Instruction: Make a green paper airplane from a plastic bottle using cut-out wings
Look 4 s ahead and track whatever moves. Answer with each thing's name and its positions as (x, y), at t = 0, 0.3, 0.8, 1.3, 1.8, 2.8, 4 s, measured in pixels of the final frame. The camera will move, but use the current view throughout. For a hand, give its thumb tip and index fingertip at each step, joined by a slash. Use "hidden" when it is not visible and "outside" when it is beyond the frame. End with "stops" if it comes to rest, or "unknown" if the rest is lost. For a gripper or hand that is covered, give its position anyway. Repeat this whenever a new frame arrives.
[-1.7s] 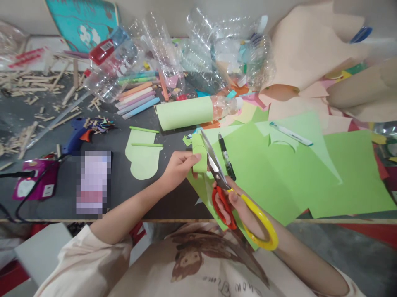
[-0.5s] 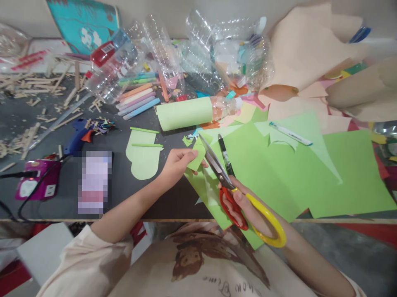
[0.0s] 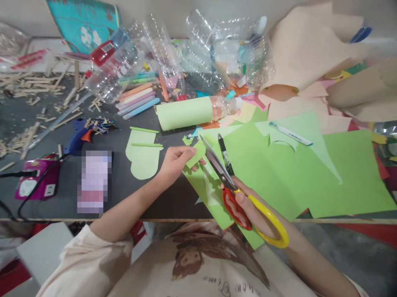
scissors with red and yellow handles: (235, 191) (236, 191) (237, 192) (239, 194) (241, 195) (256, 192) (285, 156)
left hand: (197, 149)/(202, 164) (196, 148)/(200, 162) (196, 147)/(198, 159) (196, 146)/(193, 156) (196, 143)/(190, 152) (192, 138)/(189, 151) (203, 148)/(196, 156)
right hand: (232, 192)/(222, 196) (233, 193)/(223, 197) (234, 196)/(226, 199) (234, 198)/(227, 200) (236, 201)/(229, 203) (255, 198)/(244, 194) (207, 158)/(207, 161)

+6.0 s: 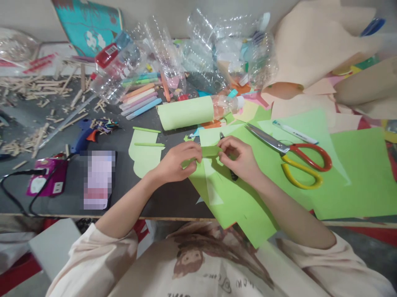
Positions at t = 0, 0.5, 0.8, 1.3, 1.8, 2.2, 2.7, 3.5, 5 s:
left hand: (192, 159)/(199, 166) (200, 153)/(197, 151) (197, 158)/(207, 148) (207, 155)/(202, 154) (211, 160)/(204, 156) (206, 156)/(201, 150) (211, 163)/(206, 153) (210, 162)/(206, 156) unknown
right hand: (219, 155)/(224, 156) (220, 154)/(228, 155) (220, 154)/(228, 156) (211, 158)/(221, 152) (206, 158)/(214, 162) (220, 149)/(216, 142) (206, 156)/(210, 165) (205, 158)/(211, 167) (209, 150)/(217, 162)

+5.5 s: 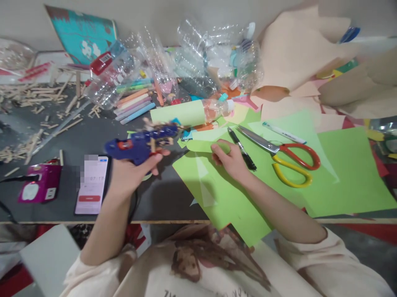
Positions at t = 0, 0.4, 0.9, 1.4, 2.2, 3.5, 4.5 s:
small green paper cut-out: (206, 146) (208, 146) (210, 146) (208, 146) (210, 143) (213, 138) (202, 149)
blue hot glue gun: (140, 145) (166, 154) (176, 159) (176, 158) (180, 159) (66, 138) (72, 142)
left hand: (163, 152)/(159, 153) (175, 161)/(173, 163) (181, 165)/(175, 166) (181, 165)/(176, 166) (184, 167)/(179, 165) (73, 138)/(72, 143) (196, 153)/(186, 152)
right hand: (209, 145)/(215, 159) (213, 145)/(217, 158) (212, 147)/(218, 160) (211, 147)/(219, 161) (214, 146)/(220, 160) (218, 138)/(219, 148) (207, 147)/(210, 162)

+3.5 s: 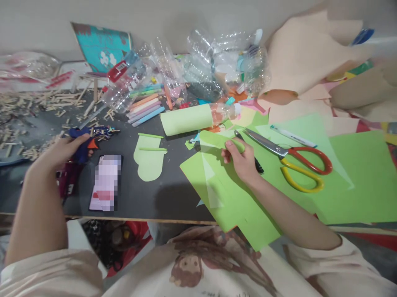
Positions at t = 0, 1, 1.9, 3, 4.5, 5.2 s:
small green paper cut-out: (220, 140) (210, 151) (210, 151) (209, 153) (208, 154) (214, 163)
blue hot glue gun: (84, 138) (91, 143) stops
left hand: (90, 138)/(89, 143) (204, 154)/(193, 153) (206, 154)/(195, 158) (205, 156)/(194, 162) (205, 156)/(196, 162) (210, 158)/(205, 159)
right hand: (225, 140)/(227, 149) (214, 149)/(217, 163) (219, 148)/(226, 164) (215, 152)/(223, 166) (214, 153)/(221, 166) (209, 159)/(218, 170)

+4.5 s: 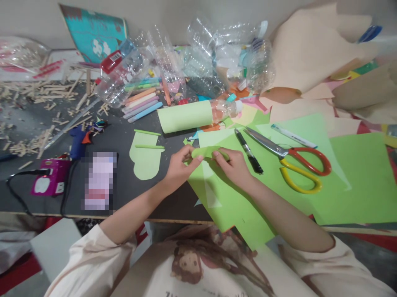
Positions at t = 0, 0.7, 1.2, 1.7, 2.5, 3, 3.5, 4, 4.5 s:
small green paper cut-out: (207, 153) (212, 162) (208, 156) (202, 163) (203, 164) (204, 164) (204, 164) (203, 164) (207, 161)
left hand: (204, 155)/(195, 161) (209, 157)/(204, 158) (202, 153)/(196, 156) (202, 155)/(197, 156) (208, 159)/(202, 163) (211, 160)/(203, 163) (207, 160)/(204, 161) (207, 157)/(203, 161) (200, 148)/(194, 154)
right hand: (213, 152)/(220, 165) (208, 158)/(216, 169) (222, 148)/(222, 155) (202, 168)/(215, 172) (207, 160)/(209, 164) (208, 160)/(209, 165) (208, 160)/(209, 164) (208, 159)/(211, 163) (211, 155)/(213, 159)

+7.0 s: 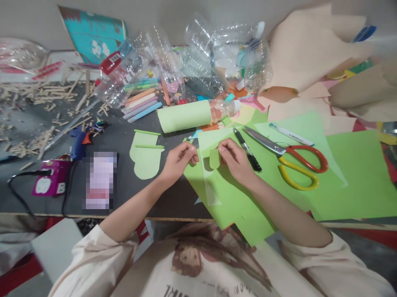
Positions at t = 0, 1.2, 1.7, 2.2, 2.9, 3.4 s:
small green paper cut-out: (214, 158) (203, 165) (160, 146) stops
plastic bottle wrapped in green paper: (195, 115) (195, 115) (195, 115) (212, 124) (203, 111) (203, 111)
large green paper sheet: (261, 179) (261, 179) (261, 179) (261, 179) (253, 182) (252, 178)
left hand: (198, 147)/(195, 158) (203, 159)/(202, 164) (156, 139)/(155, 140) (198, 159)/(193, 160) (200, 157)/(207, 147) (199, 148)/(200, 145)
right hand: (217, 146)/(220, 155) (205, 159)/(207, 164) (224, 140)/(221, 149) (217, 144)/(213, 140) (228, 177)/(237, 153) (227, 189)/(224, 194)

